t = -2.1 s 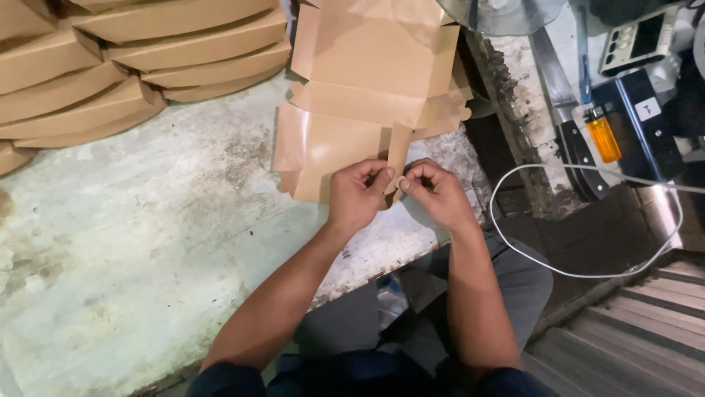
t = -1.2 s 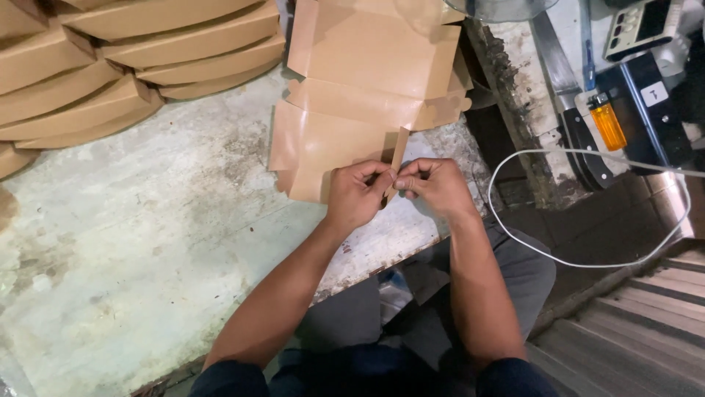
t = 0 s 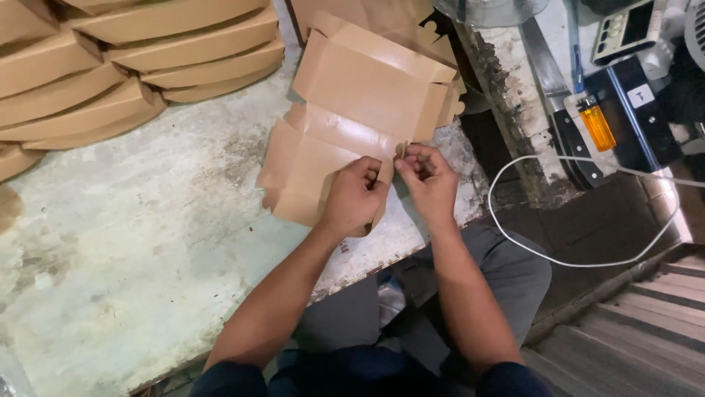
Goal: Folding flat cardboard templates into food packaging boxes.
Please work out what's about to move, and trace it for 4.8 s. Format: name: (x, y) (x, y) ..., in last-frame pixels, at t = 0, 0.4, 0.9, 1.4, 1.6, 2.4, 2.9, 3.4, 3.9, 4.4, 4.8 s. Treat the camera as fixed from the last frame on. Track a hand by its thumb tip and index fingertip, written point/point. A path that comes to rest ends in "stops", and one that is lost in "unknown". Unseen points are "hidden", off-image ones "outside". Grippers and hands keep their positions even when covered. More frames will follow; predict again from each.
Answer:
brown cardboard food box template: (352, 130) (355, 131) (348, 131) (346, 130) (346, 131) (342, 133) (342, 134) (346, 141) (393, 170) (406, 139) (401, 131)
left hand: (380, 182)/(384, 172) (375, 177)/(380, 173) (372, 177)/(379, 172) (379, 179)/(387, 174) (379, 179)/(386, 173) (384, 180)/(394, 168) (387, 194)/(394, 174) (386, 197)/(393, 177) (362, 165)/(349, 145) (337, 141)/(337, 120) (333, 145)/(343, 131)
right hand: (398, 162)/(412, 151) (404, 166)/(405, 163) (399, 176)/(396, 179) (392, 178)/(390, 183) (391, 181)/(388, 186) (396, 177)/(396, 173) (390, 187)/(400, 166) (396, 194)/(403, 175) (446, 155)/(451, 136) (470, 149)/(463, 141) (425, 189)/(449, 155)

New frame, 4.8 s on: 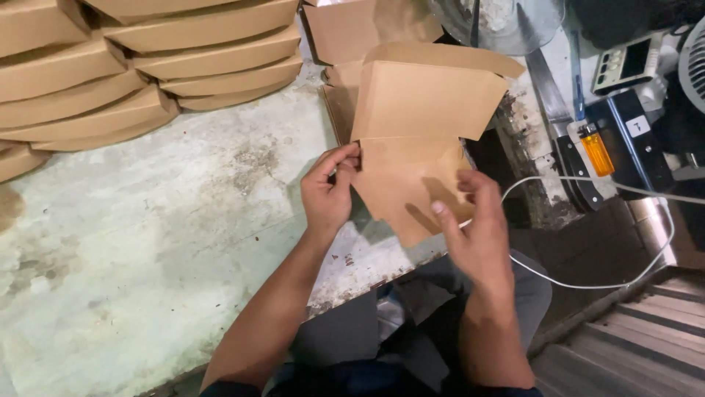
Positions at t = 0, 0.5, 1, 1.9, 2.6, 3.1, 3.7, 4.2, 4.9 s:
brown cardboard food box template: (413, 149) (427, 155) (433, 155) (447, 175) (450, 173) (444, 166) (448, 168) (440, 166) (422, 169)
left hand: (346, 160)/(356, 146) (378, 183)/(383, 166) (388, 192)/(389, 161) (403, 214)/(416, 202) (411, 215)/(422, 208) (432, 258)/(426, 253) (415, 237)/(405, 243) (415, 229)/(407, 235) (395, 192)/(369, 141)
right hand: (435, 206)/(459, 174) (391, 217)/(393, 190) (409, 215)/(408, 205) (422, 206)/(422, 202) (416, 210)/(432, 202) (432, 200)/(449, 199) (430, 202)/(451, 208) (420, 208)/(438, 209) (389, 229)/(395, 216)

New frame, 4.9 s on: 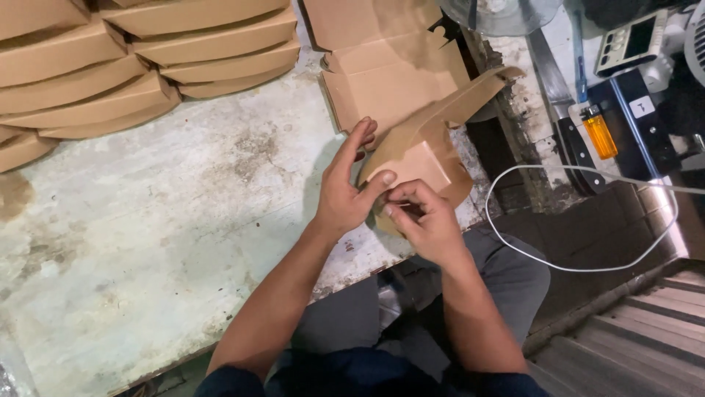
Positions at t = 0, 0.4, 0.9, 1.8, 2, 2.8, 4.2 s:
brown cardboard food box template: (419, 149) (386, 176) (392, 194) (364, 171) (359, 176) (353, 151) (353, 159)
left hand: (391, 171)/(366, 120) (328, 151)/(333, 141) (348, 147)/(351, 156) (427, 257)/(404, 210) (438, 270)/(406, 219) (430, 170)/(432, 174) (432, 184)/(429, 195)
right hand: (387, 210)/(393, 198) (479, 167)/(491, 169) (481, 179)/(470, 146) (410, 239)/(448, 207) (400, 216)/(428, 199) (461, 183)/(461, 179) (444, 187)/(446, 191)

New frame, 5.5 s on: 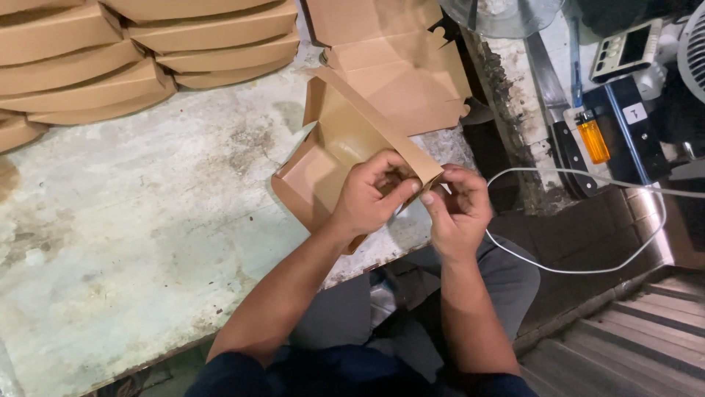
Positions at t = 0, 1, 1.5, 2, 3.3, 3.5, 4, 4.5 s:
brown cardboard food box template: (350, 149) (347, 150) (398, 171) (415, 140) (462, 156) (462, 156) (465, 158) (439, 144)
left hand: (417, 183)/(414, 174) (421, 184)/(414, 181) (367, 136)/(329, 116) (341, 135)/(341, 107) (432, 191)/(429, 184) (434, 192)/(431, 185) (435, 192)/(436, 192) (401, 155)/(395, 132)
right hand: (428, 192)/(450, 175) (414, 194)/(432, 170) (469, 181)/(486, 164) (477, 195)/(494, 190) (446, 195)/(446, 188) (443, 194)/(443, 188) (444, 195)/(443, 184) (424, 195)/(440, 161)

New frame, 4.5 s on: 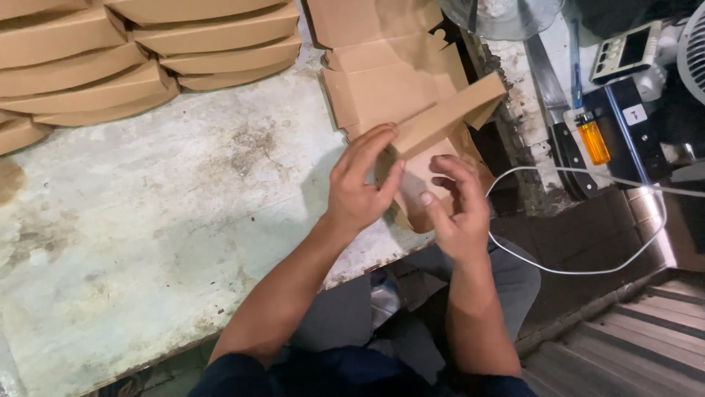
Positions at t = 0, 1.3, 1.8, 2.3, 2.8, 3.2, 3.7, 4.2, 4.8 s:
brown cardboard food box template: (438, 143) (444, 148) (450, 143) (439, 145) (445, 146) (406, 28) hidden hidden hidden
left hand: (401, 154)/(395, 132) (411, 185)/(412, 152) (417, 189)/(415, 160) (427, 199)/(417, 174) (409, 188)/(416, 159) (340, 144)/(301, 72) unknown
right hand: (424, 194)/(440, 160) (425, 206)/(449, 174) (426, 189)/(437, 175) (433, 206)/(450, 176) (456, 196)/(472, 174) (425, 178)/(426, 169) (409, 178)/(412, 169) (417, 169)/(418, 164) (437, 157)/(436, 156)

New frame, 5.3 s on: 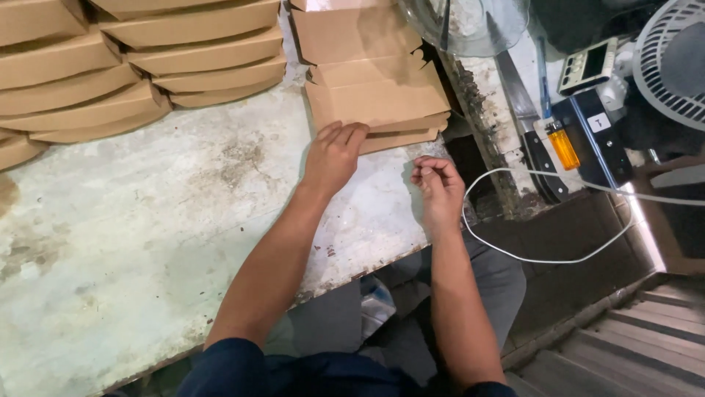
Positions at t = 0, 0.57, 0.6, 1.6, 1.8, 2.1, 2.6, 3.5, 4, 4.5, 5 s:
brown cardboard food box template: (369, 71) (360, 85) (362, 85) (362, 105) (363, 104) (364, 106) (355, 107) (359, 118) (360, 119) (358, 126) (361, 144)
left hand: (361, 137)/(367, 130) (326, 150)/(337, 143) (329, 150)/(338, 143) (395, 199)/(393, 196) (398, 208)/(394, 199) (403, 172)/(389, 152) (370, 155)/(378, 152) (386, 175)/(388, 173) (387, 177)/(389, 176) (392, 187)/(393, 189) (393, 194)/(397, 186)
right hand: (424, 168)/(424, 165) (442, 161)/(439, 146) (439, 161)/(438, 145) (419, 170)/(423, 157) (420, 166)/(428, 152) (405, 179)/(397, 161) (395, 196)/(390, 180) (395, 182)/(400, 188) (398, 177)/(402, 179) (406, 186)/(416, 182) (408, 172)/(423, 162)

